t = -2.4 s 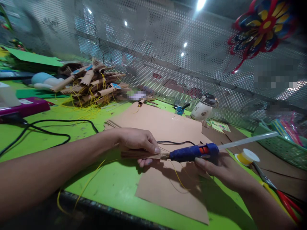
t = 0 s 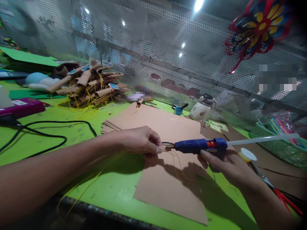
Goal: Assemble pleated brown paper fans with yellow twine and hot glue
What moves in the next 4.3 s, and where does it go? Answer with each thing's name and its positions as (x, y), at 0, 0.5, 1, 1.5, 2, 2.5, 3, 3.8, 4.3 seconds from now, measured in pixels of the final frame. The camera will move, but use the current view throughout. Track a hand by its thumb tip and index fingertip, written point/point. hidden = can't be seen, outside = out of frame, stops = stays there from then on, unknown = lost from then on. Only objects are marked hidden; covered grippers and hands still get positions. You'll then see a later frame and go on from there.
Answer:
pleated brown paper fan with yellow twine: (144, 151) (143, 153) (143, 152) (143, 152) (143, 152) (143, 152) (144, 153) (164, 147) (164, 147)
left hand: (165, 155)/(160, 155) (165, 156)/(161, 154) (163, 155)/(161, 154) (164, 155)/(160, 155) (162, 154)/(160, 154) (164, 155)/(160, 155) (165, 154)/(160, 155) (163, 147)/(163, 148) (164, 148)/(163, 148)
right hand: (200, 154)/(203, 162) (199, 155)/(199, 158) (200, 156)/(201, 163) (199, 152)/(202, 163) (199, 151)/(202, 163) (197, 151)/(198, 161) (197, 150)/(196, 158) (200, 150)/(203, 161) (198, 150)/(196, 154)

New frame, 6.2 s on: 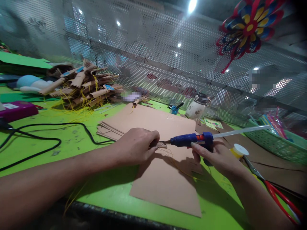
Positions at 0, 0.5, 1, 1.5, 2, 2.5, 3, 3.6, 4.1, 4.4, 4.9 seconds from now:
blue hot glue gun: (193, 140) (194, 140) (195, 141) (194, 140) (194, 140) (195, 139) (195, 139) (197, 136) (203, 137) (202, 137) (204, 137)
pleated brown paper fan with yellow twine: (160, 145) (160, 145) (160, 144) (160, 144) (160, 145) (160, 145) (161, 145) (166, 144) stops
left hand: (157, 146)/(155, 147) (157, 145)/(155, 147) (156, 145)/(155, 146) (156, 145)/(155, 146) (156, 146)/(156, 147) (156, 146)/(156, 147) (156, 145)/(156, 146) (155, 146)/(156, 148) (158, 143)/(160, 144) (161, 144)/(162, 144) (162, 144)/(163, 143)
right hand: (191, 146)/(197, 158) (192, 146)/(196, 158) (193, 146)/(195, 157) (193, 145)/(196, 155) (192, 145)/(195, 155) (193, 144)/(197, 157) (193, 143)/(195, 156) (198, 141)/(199, 156) (201, 143)/(204, 159) (200, 142)/(204, 157) (203, 143)/(206, 158)

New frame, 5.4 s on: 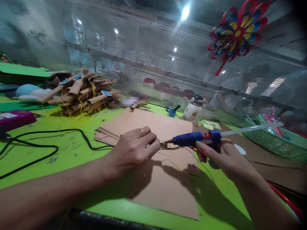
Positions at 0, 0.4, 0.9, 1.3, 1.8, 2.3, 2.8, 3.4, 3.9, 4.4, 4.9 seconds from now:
blue hot glue gun: (199, 139) (197, 138) (198, 138) (195, 139) (207, 126) (209, 119) (202, 122) (192, 126) (184, 124) (188, 131) (188, 131)
pleated brown paper fan with yellow twine: (163, 146) (163, 145) (163, 145) (163, 146) (162, 147) (161, 149) (160, 151) (158, 159) (158, 165) (155, 177) (147, 194)
right hand: (196, 144)/(203, 159) (195, 143)/(201, 159) (196, 144)/(202, 159) (194, 145)/(200, 160) (202, 128)/(201, 142) (203, 125)/(203, 128) (199, 124)/(199, 124) (189, 131)/(191, 125) (184, 131)/(186, 123) outside outside

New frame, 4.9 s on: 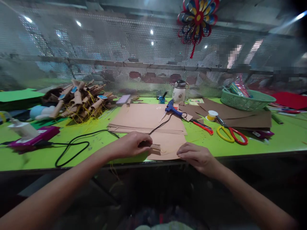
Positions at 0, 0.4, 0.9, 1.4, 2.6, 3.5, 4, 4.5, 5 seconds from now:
pleated brown paper fan with yellow twine: (153, 147) (151, 152) (151, 154) (151, 154) (150, 154) stops
left hand: (150, 148)/(150, 148) (148, 153)/(148, 154) (147, 154)/(147, 156) (148, 154)/(146, 156) (147, 154)/(145, 158) (148, 154)/(147, 156) (149, 154)/(146, 156) (150, 153)/(147, 153) (153, 152)/(147, 154)
right hand: (185, 158)/(179, 159) (187, 156)/(180, 157) (180, 159)/(174, 159) (171, 157)/(168, 161) (175, 169)/(170, 166) (197, 155)/(189, 153) (194, 157)/(189, 156) (189, 157)/(192, 162) (169, 164)/(174, 157)

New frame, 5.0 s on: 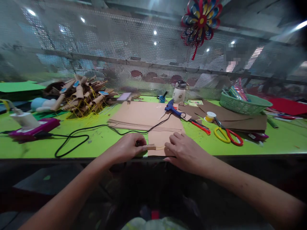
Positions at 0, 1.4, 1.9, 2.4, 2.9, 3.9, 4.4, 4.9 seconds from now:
pleated brown paper fan with yellow twine: (150, 147) (149, 152) (151, 152) stops
left hand: (151, 148)/(145, 149) (144, 152)/(144, 155) (149, 151)/(143, 155) (149, 151)/(144, 155) (149, 151)/(143, 155) stops
right hand: (166, 160)/(171, 153) (161, 149)/(160, 152) (158, 150)/(159, 152) (164, 152)/(160, 157) (161, 148)/(166, 152) (165, 153)/(159, 153) (165, 150)/(159, 150) (161, 150)/(160, 150)

